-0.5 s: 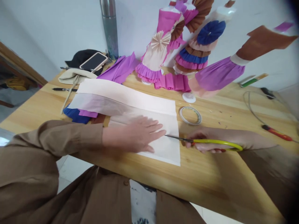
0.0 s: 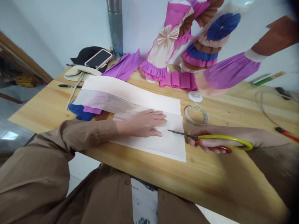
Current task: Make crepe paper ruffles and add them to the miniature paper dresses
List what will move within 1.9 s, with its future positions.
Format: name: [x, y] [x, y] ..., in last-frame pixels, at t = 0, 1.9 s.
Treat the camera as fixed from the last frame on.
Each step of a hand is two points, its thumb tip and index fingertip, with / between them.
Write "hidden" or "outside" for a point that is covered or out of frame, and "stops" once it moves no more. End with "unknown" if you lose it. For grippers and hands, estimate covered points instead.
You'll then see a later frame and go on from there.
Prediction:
left hand: [162, 135]/[166, 122] [149, 161]/[158, 149]
right hand: [195, 142]/[192, 146] [189, 140]/[195, 146]

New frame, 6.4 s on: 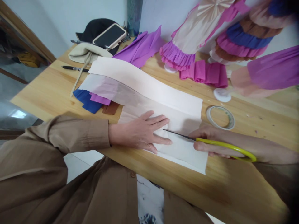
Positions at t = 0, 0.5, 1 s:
left hand: [157, 152]/[170, 141] [145, 136]/[156, 124] [155, 134]/[162, 123]

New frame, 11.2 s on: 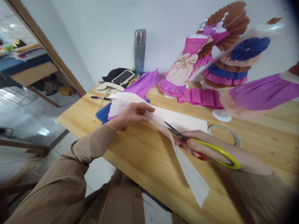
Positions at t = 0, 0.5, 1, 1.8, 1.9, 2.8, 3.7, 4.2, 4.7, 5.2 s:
scissors with yellow and red handles: [196, 143] [198, 143] [198, 131] [199, 113] [203, 111] [206, 110] [232, 122] [237, 124] [228, 124] [222, 111]
cream crepe paper sheet: [161, 121] [161, 121] [167, 110] [170, 112] [172, 113] [177, 121] [175, 114] stops
left hand: [151, 121]/[154, 112] [150, 116]/[153, 108] [156, 99]/[159, 94] [169, 101]/[176, 89] [168, 106]/[178, 89] [167, 102]/[160, 104] [160, 98]/[157, 99] [159, 97]/[157, 99] [159, 99]/[157, 100] [159, 98]/[153, 97]
right hand: [184, 144]/[178, 145] [186, 151]/[176, 143] unknown

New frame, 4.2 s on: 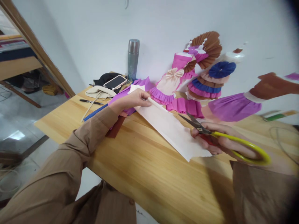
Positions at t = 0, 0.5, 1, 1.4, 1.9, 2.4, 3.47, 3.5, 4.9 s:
scissors with yellow and red handles: [216, 135] [209, 135] [204, 122] [199, 123] [197, 123] [191, 121] [188, 120] stops
left hand: [151, 106]/[148, 107] [150, 107]/[148, 108] [150, 107]/[145, 106] [151, 108]/[144, 105] [152, 108]/[144, 105] [153, 108]/[148, 108] [155, 109]/[151, 109] [155, 109]/[151, 109] [157, 110]/[153, 112]
right hand: [218, 135]/[192, 134] [200, 137]/[190, 133] [198, 123]/[196, 114] [194, 122]/[192, 114] [194, 121]/[191, 115] [189, 120]/[184, 113] stops

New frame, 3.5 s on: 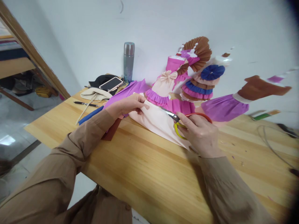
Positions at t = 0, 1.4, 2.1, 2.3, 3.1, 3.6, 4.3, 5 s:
cream crepe paper sheet: [159, 121] [160, 122] [159, 124] [159, 124] [159, 124] [159, 125] [158, 127] [159, 128]
left hand: [150, 110]/[147, 111] [152, 112]/[148, 114] [153, 113]/[149, 115] [152, 114]/[150, 115] [153, 114]/[152, 116] [155, 116]/[154, 117] [155, 119]/[153, 119] [155, 120]/[153, 120]

